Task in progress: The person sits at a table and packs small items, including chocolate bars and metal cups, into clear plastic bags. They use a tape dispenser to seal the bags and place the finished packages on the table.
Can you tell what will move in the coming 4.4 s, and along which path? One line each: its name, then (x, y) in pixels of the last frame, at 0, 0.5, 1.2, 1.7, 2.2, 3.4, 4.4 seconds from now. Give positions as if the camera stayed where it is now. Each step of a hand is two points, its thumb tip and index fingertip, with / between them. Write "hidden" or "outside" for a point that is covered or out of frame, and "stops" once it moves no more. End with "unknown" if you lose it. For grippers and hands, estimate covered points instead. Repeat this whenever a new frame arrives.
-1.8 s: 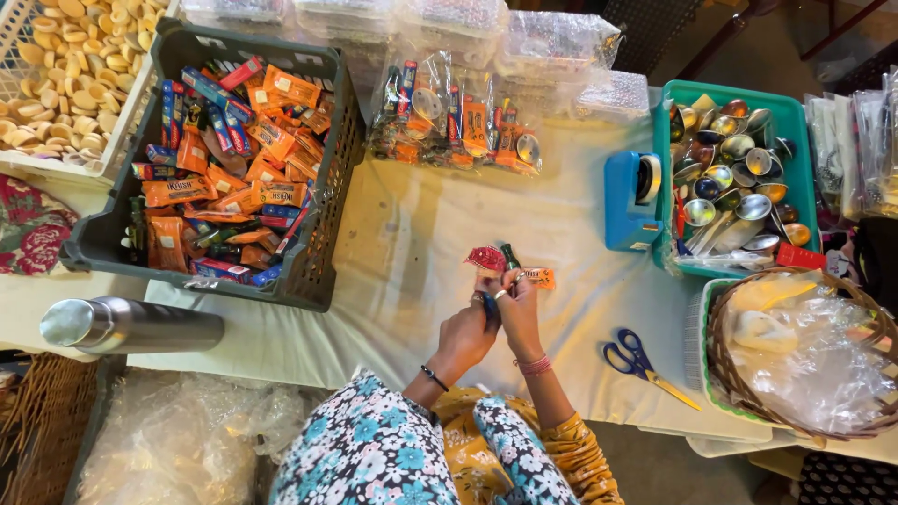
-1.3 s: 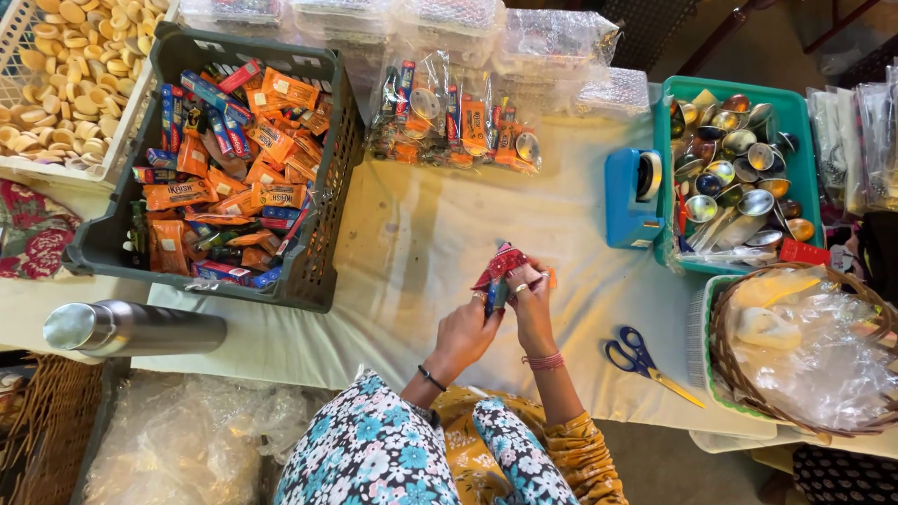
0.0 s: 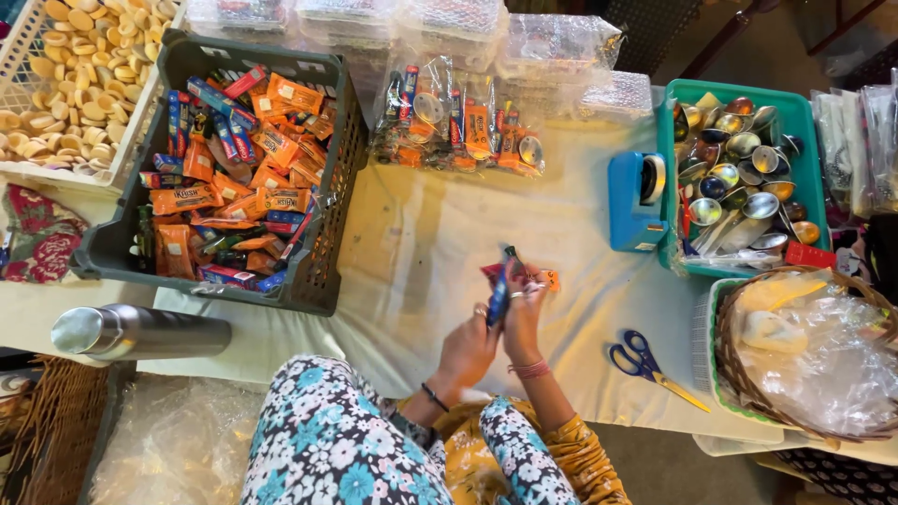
red patterned cloth: (494, 272) (499, 293) (507, 324) (510, 304) (505, 297) (521, 277) (619, 333)
small blue and red toothpaste box: (501, 290) (477, 263) (512, 290) (494, 271) (486, 276) (455, 298) (455, 298)
left hand: (496, 319)/(482, 315) (487, 289)/(472, 298) (505, 318)/(502, 335) (506, 313)/(503, 309) outside/(699, 499) outside/(455, 419) (539, 319)/(545, 286)
right hand: (511, 278)/(524, 264) (504, 284)/(493, 258) (535, 273)/(513, 263) (504, 291)/(501, 274) (506, 287)/(501, 284) (521, 277)/(515, 268) (634, 364)/(642, 350)

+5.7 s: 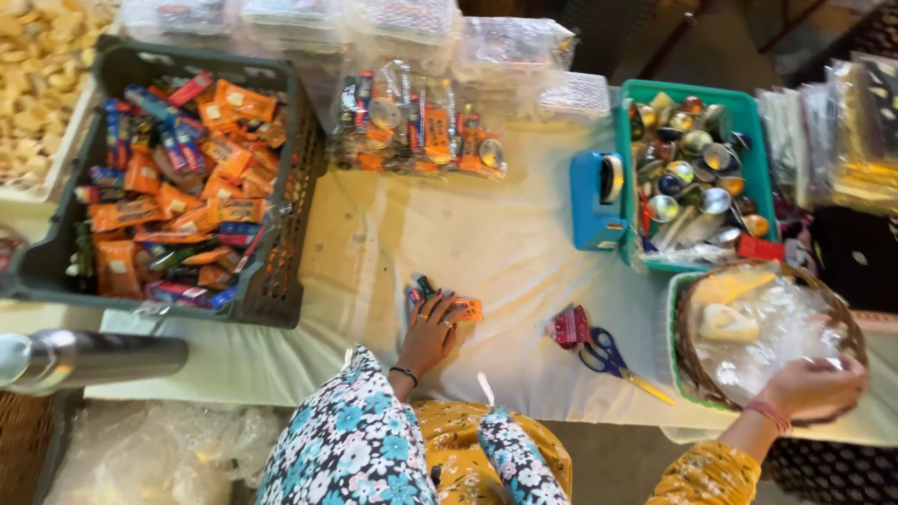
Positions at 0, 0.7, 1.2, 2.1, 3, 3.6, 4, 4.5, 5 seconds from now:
small dark green bottle: (425, 288) (425, 288) (425, 288) (425, 288) (425, 288) (462, 288) (452, 284) (469, 279) (457, 300)
small clear plastic bag: hidden hidden (812, 367) (462, 283) (409, 312) (407, 303) (421, 305) stops
left hand: (454, 327)/(462, 309) (457, 326)/(467, 308) (454, 327)/(463, 309) (418, 295)/(428, 294) (404, 328)/(397, 320) (411, 313)/(415, 310) (412, 315)/(409, 311) (411, 314)/(412, 305) (421, 316)/(426, 306)
right hand: (830, 372)/(839, 361) (877, 396)/(878, 394) (884, 430)/(849, 423) (507, 280)/(507, 269) (461, 304)/(457, 288) (503, 275)/(499, 263) (457, 311)/(443, 286) (497, 283)/(493, 278) (467, 297)/(466, 294)

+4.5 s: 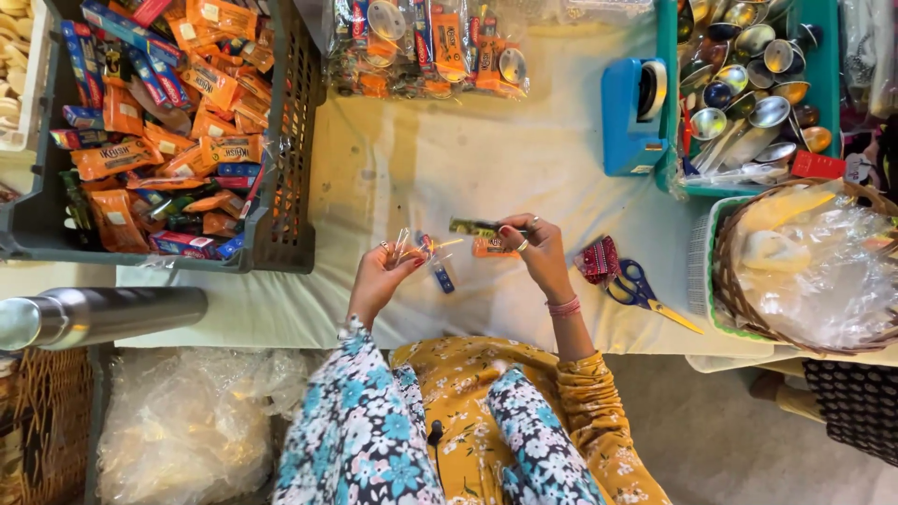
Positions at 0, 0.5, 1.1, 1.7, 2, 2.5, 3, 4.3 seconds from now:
small blue and red toothpaste box: (436, 265) (436, 265) (436, 265) (436, 265) (436, 265) (436, 265) (436, 265) (497, 200)
small dark green bottle: (477, 229) (463, 254) (456, 261) (434, 288) (439, 286) (410, 249) (403, 255) (403, 261)
small clear plastic bag: (425, 250) (428, 256) (446, 274) (447, 285) (444, 286) (413, 235) (404, 239) (427, 244)
left hand: (416, 262)/(417, 252) (427, 264)/(432, 252) (460, 276)/(460, 273) (430, 247)/(430, 237) (445, 285)/(450, 284) (417, 250)/(422, 237) (417, 252)/(415, 243) (428, 258)/(419, 256)
right hand: (508, 228)/(504, 222) (475, 244)/(474, 241) (459, 244)/(480, 236) (453, 256)/(451, 250) (457, 252)/(457, 247) (450, 265)/(455, 257) (466, 249)/(477, 233) (523, 221)/(524, 209)

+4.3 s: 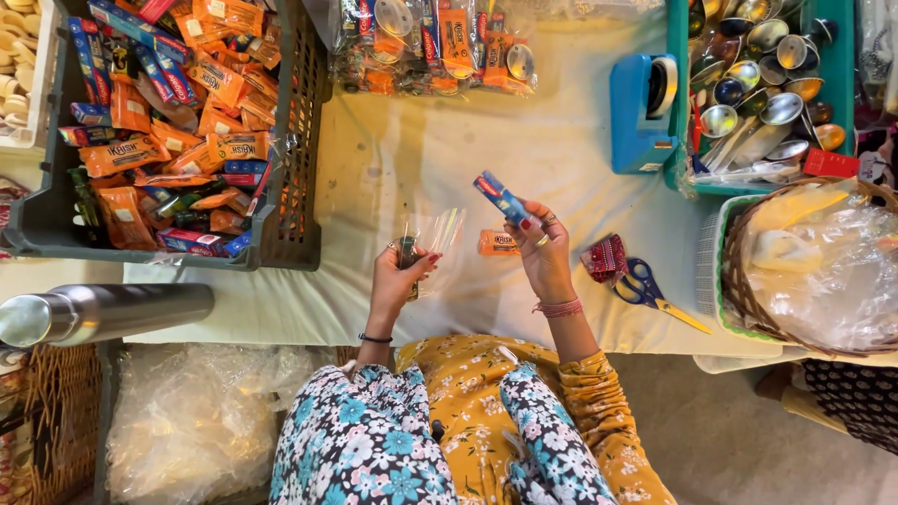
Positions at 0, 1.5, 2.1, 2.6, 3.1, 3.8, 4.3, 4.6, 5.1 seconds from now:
small blue and red toothpaste box: (502, 201) (486, 233) (481, 250) (460, 259) (449, 282) (434, 267) (451, 261) (453, 263) (455, 275)
small dark green bottle: (407, 260) (421, 264) (432, 287) (434, 287) (432, 291) (417, 265) (430, 266) stops
orange soap packet: (498, 244) (498, 244) (498, 244) (498, 244) (499, 242) (500, 240) (491, 223) (485, 246) (484, 265)
small clear plastic bag: (431, 241) (433, 263) (447, 279) (454, 284) (456, 288) (439, 266) (451, 268) (451, 270) (456, 277)
left hand: (432, 256)/(423, 254) (440, 273)/(445, 256) (448, 274)/(461, 267) (446, 264)/(462, 267) (446, 271)/(461, 271) (443, 271)/(442, 259) (457, 281)/(449, 267) stops
right hand: (528, 219)/(529, 206) (508, 233)/(511, 223) (499, 233)/(513, 217) (476, 241)/(474, 228) (474, 255)/(479, 254) (507, 256)/(510, 233) (497, 239)/(496, 214) (499, 259)/(478, 246) (484, 262)/(478, 245)

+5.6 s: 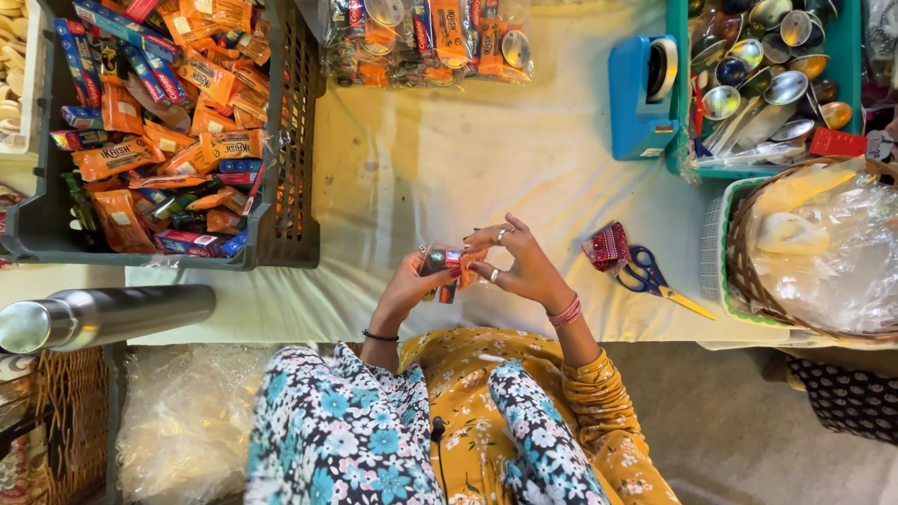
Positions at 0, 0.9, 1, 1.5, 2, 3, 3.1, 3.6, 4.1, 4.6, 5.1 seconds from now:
small blue and red toothpaste box: (449, 272) (447, 256) (445, 252) (443, 252) (445, 247) (469, 252) (470, 252) (468, 252) (470, 254) (473, 251) (469, 236)
small dark green bottle: (432, 265) (428, 252) (426, 248) (424, 252) (433, 246) (453, 252) (455, 253) (454, 254) (455, 256) (460, 255) (448, 231)
orange soap packet: (470, 268) (468, 249) (468, 247) (470, 250) (470, 251) (492, 259) (493, 260) (491, 257) (494, 257) (497, 253) (489, 232)
small clear plastic bag: (453, 272) (452, 254) (452, 251) (451, 251) (453, 248) (476, 246) (477, 247) (475, 248) (477, 255) (480, 250) (463, 228)
left hand: (455, 272)/(457, 258) (442, 252)/(447, 239) (435, 249)/(441, 235) (429, 254)/(435, 239) (423, 239)/(431, 227) (434, 229)/(439, 218) (437, 229)/(428, 214) (440, 231)/(439, 220) (442, 232)/(440, 226) (459, 250)/(441, 219) (464, 249)/(459, 235)
right hand: (477, 268)/(469, 248) (482, 247)/(481, 235) (481, 254)/(480, 234) (477, 257)/(475, 235) (483, 246)/(484, 238) (506, 228)/(511, 218) (512, 228)/(522, 219) (509, 230)/(495, 219) (503, 237)/(499, 227) (505, 231)/(506, 212) (499, 243)/(506, 211)

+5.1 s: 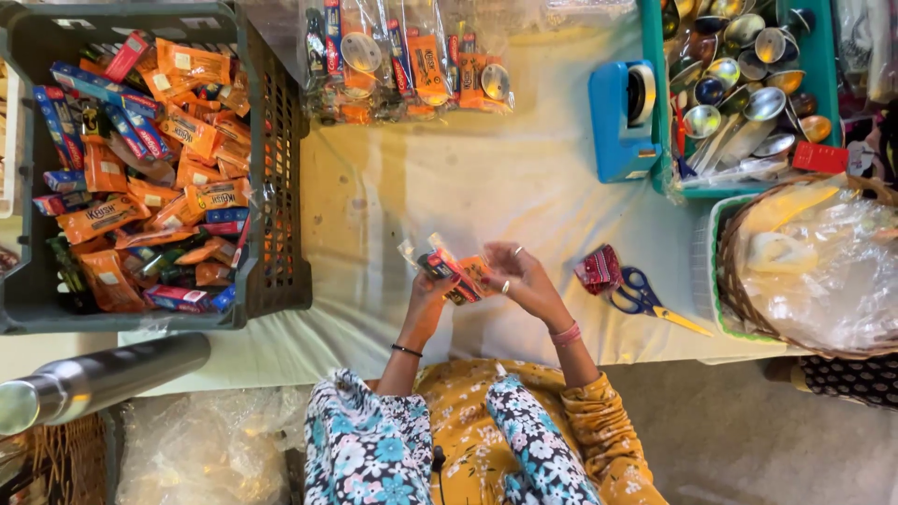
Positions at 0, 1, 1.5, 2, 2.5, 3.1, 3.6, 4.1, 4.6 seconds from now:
small blue and red toothpaste box: (457, 274) (481, 84) (465, 50) stops
small dark green bottle: (436, 269) (468, 95) (451, 59) stops
orange soap packet: (476, 274) (500, 88) (481, 51) (482, 59) (484, 66) stops
small clear plastic bag: (450, 269) (486, 66) (468, 40) (468, 47) stops
left hand: (454, 279)/(448, 264) (434, 265)/(427, 255) (433, 267)/(426, 257) (432, 267)/(424, 259) (427, 267)/(417, 259) (292, 174)/(274, 164) (241, 198)/(178, 186) (205, 199)/(167, 183) (233, 206)/(195, 173)
right hand: (489, 274)/(494, 242) (536, 138)/(535, 132) (501, 82)/(505, 81) (506, 93)/(517, 82) (517, 211)/(527, 186) (498, 260)/(514, 234) (499, 257)/(513, 230) stops

